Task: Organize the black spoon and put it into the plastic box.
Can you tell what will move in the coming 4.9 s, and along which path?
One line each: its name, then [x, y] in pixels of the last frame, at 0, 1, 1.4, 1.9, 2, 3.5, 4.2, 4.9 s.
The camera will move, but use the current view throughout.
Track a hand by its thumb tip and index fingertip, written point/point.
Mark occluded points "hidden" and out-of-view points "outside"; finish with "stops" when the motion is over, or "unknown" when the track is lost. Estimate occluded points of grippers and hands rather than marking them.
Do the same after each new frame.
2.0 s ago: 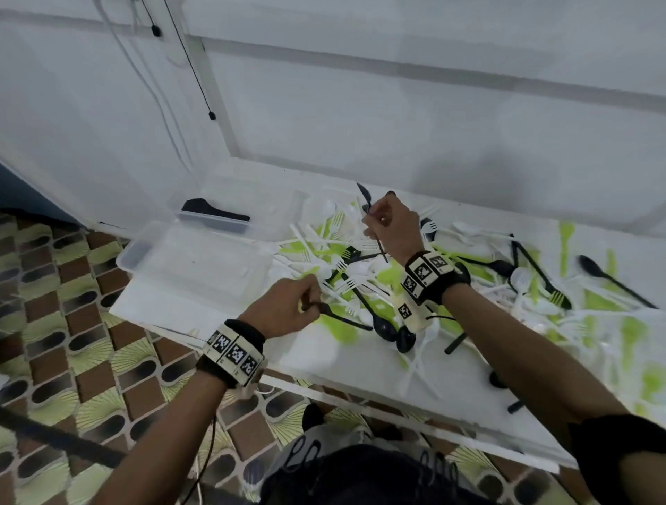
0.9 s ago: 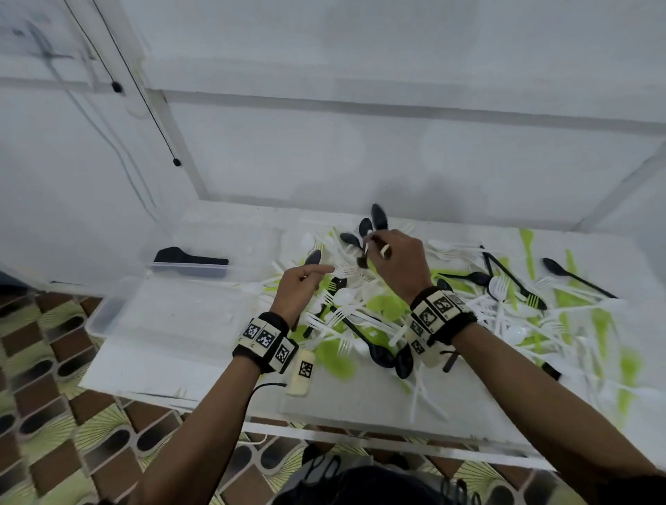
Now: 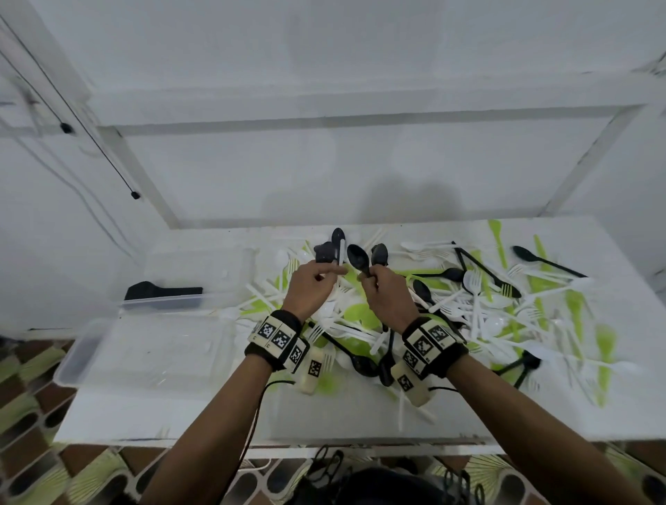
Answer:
bunch of black plastic spoons: [324, 257] [301, 277] [303, 251] [277, 265] [276, 268] [307, 281] [295, 294] [372, 308]
bunch of black plastic spoons: [366, 261] [362, 278] [360, 278] [326, 331] [326, 326] [365, 273] [341, 299] [387, 267]
black plastic spoon: [349, 353] [349, 353] [349, 353] hidden hidden [340, 303] [345, 312] hidden
left hand: [333, 274]/[346, 274] [325, 302]/[299, 303] [317, 272]/[308, 280] [299, 273]/[285, 278] [295, 280]/[294, 282] [315, 295]/[327, 291] [297, 316]/[315, 311] [373, 344]/[376, 333]
right hand: [365, 276]/[367, 286] [360, 292]/[369, 301] [355, 292]/[366, 302] [338, 354]/[355, 348] [344, 341]/[355, 341] [358, 304]/[352, 293] [353, 304]/[350, 297] [384, 290]/[393, 290]

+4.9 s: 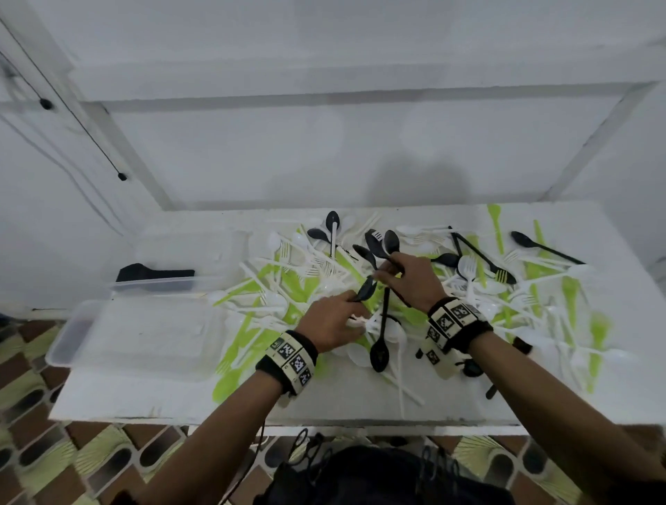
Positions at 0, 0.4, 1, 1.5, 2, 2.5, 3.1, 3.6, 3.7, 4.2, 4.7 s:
bunch of black plastic spoons: [363, 293] [365, 287] [361, 300] [355, 291] [348, 286] [313, 267] [309, 272] [347, 279] [351, 280] [336, 264] [357, 283]
bunch of black plastic spoons: [380, 251] [395, 258] [395, 280] [392, 379] [399, 355] [400, 329] [364, 337] [402, 273] [408, 266] [393, 274] [410, 274]
black plastic spoon: [383, 331] [383, 331] [383, 331] [383, 331] [379, 321] [367, 347] [352, 352] [361, 335] [363, 332] [372, 314] hidden
left hand: [364, 328]/[367, 317] [357, 319]/[364, 317] [358, 341]/[362, 320] [349, 325]/[352, 318] [347, 318]/[348, 312] [312, 300]/[319, 298] [305, 299]/[326, 297] [357, 301]/[364, 305] [366, 295]/[368, 312] [356, 281]/[351, 295] [363, 315]/[356, 315]
right hand: [376, 274]/[385, 275] [402, 277]/[392, 282] [387, 312]/[401, 312] [402, 414]/[386, 374] [426, 368]/[413, 357] [419, 348]/[413, 341] [381, 341]/[374, 333] [391, 294]/[386, 298] [394, 286]/[388, 287] [383, 292]/[375, 286] [390, 297]/[394, 304]

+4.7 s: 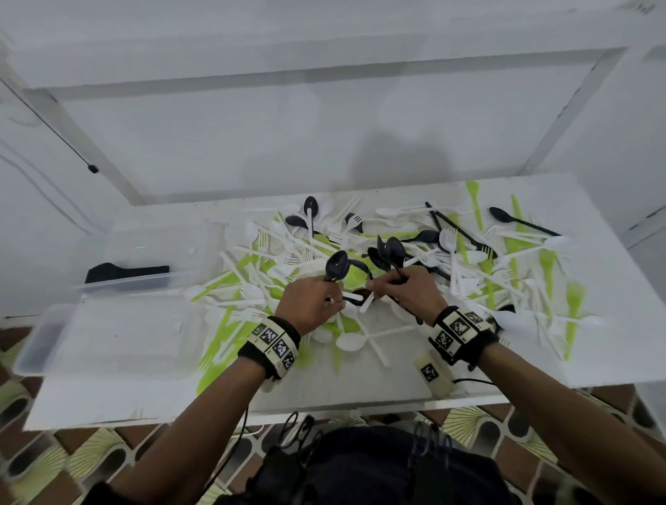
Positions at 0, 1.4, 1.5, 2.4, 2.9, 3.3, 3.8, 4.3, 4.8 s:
bunch of black plastic spoons: [337, 269] [316, 242] [315, 236] [279, 254] [264, 222] [281, 202] [303, 202] [299, 196] [276, 196]
bunch of black plastic spoons: [389, 256] [382, 249] [382, 246] [322, 179] [317, 181] [344, 160] [371, 187] [376, 206] [376, 183]
black plastic spoon: [310, 210] [310, 210] [310, 210] [310, 210] [310, 210] [322, 191] hidden hidden hidden
left hand: [345, 300]/[339, 301] [336, 266]/[333, 268] [331, 260]/[336, 261] [277, 282]/[298, 280] [265, 246]/[285, 246] [290, 223]/[298, 221] [303, 225]/[303, 230] [296, 227]/[298, 224] [278, 235]/[277, 230]
right hand: [371, 280]/[375, 288] [371, 267]/[373, 268] [372, 265]/[370, 266] [324, 189]/[330, 205] [308, 204]/[318, 206] [329, 181]/[338, 185] [348, 209]/[368, 214] [354, 229]/[367, 231] [359, 202]/[369, 202]

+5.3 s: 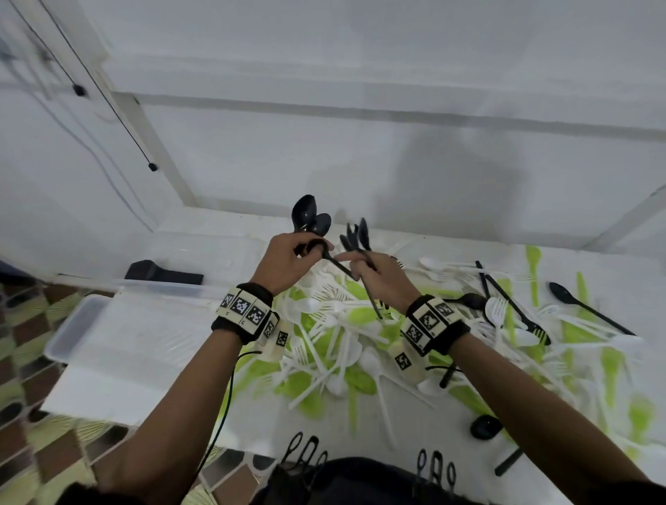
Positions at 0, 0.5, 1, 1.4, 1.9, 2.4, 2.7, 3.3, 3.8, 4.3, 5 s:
bunch of black plastic spoons: [309, 221] [310, 234] [321, 257] [331, 257] [332, 261] [335, 256] [359, 244] [396, 247] [402, 249] [435, 264] [440, 269]
bunch of black plastic spoons: [357, 242] [374, 241] [399, 239] [397, 248] [376, 258] [381, 255] [419, 222] [448, 253] [458, 257] [511, 308] [484, 286]
left hand: [320, 246]/[330, 248] [326, 241]/[324, 265] [341, 281]/[340, 270] [346, 283]/[347, 281] [338, 283]/[347, 284] [335, 275]/[350, 279] [371, 261]/[376, 268] [415, 275]/[412, 274] [423, 277]/[413, 279] [430, 286]/[445, 304] [435, 300]/[433, 287]
right hand: [356, 260]/[340, 260] [364, 256]/[359, 267] [386, 263]/[406, 266] [384, 276]/[401, 275] [367, 287]/[385, 285] [378, 281]/[387, 277] [395, 239]/[407, 248] [422, 261]/[422, 274] [438, 266]/[430, 275] [493, 328]/[512, 342] [475, 303]/[482, 322]

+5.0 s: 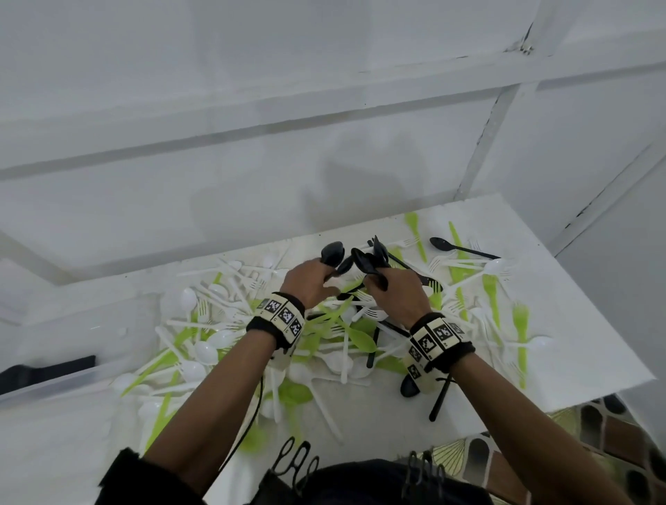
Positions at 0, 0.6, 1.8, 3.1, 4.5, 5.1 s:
bunch of black plastic spoons: [334, 259] [347, 271] [362, 293] [304, 257] [299, 274] [334, 266]
bunch of black plastic spoons: [370, 261] [378, 263] [415, 247] [344, 270] [349, 271] [374, 242]
left hand: [339, 289]/[335, 278] [344, 295]/[341, 293] [365, 317]/[349, 312] [328, 283]/[311, 293] [313, 293]/[317, 292] [347, 275]/[344, 288]
right hand: [368, 279]/[380, 293] [372, 280]/[378, 291] [405, 253]/[398, 268] [363, 284]/[358, 280] [374, 273]/[373, 276] [382, 258]/[375, 250]

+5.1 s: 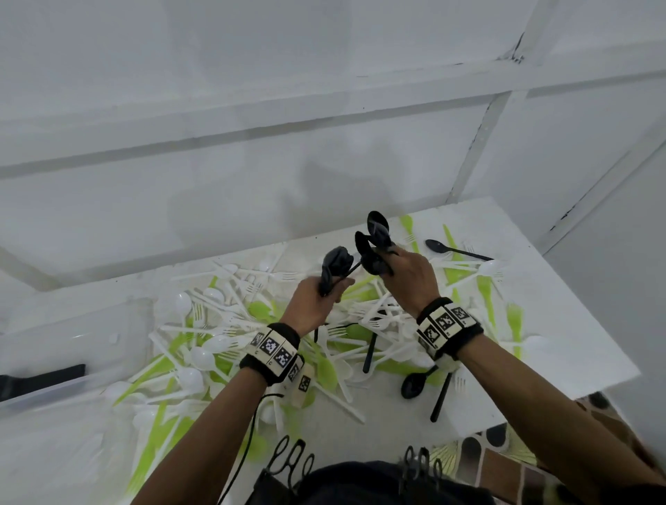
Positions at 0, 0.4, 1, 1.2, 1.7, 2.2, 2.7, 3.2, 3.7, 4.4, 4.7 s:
bunch of black plastic spoons: [334, 269] [337, 276] [325, 300] [329, 294] [335, 298] [319, 281] [301, 279] [297, 274] [327, 287] [335, 279] [344, 270]
bunch of black plastic spoons: [374, 245] [391, 253] [401, 258] [396, 261] [391, 267] [381, 266] [362, 270] [358, 275] [374, 264] [378, 260] [384, 250]
left hand: [347, 277]/[344, 291] [350, 300]/[351, 294] [326, 315]/[309, 313] [321, 314]/[313, 309] [331, 316]/[319, 310] [311, 300]/[303, 300] [279, 312]/[285, 311] [290, 298]/[288, 303] [320, 310]/[322, 326] [333, 311]/[334, 317] [342, 298]/[349, 311]
right hand: [382, 261]/[374, 252] [373, 264]/[367, 259] [393, 272]/[380, 267] [387, 272]/[374, 270] [383, 284]/[370, 283] [374, 284]/[361, 284] [361, 287]/[349, 288] [357, 291]/[342, 291] [358, 273]/[352, 280] [360, 269]/[366, 286] [371, 265]/[375, 279]

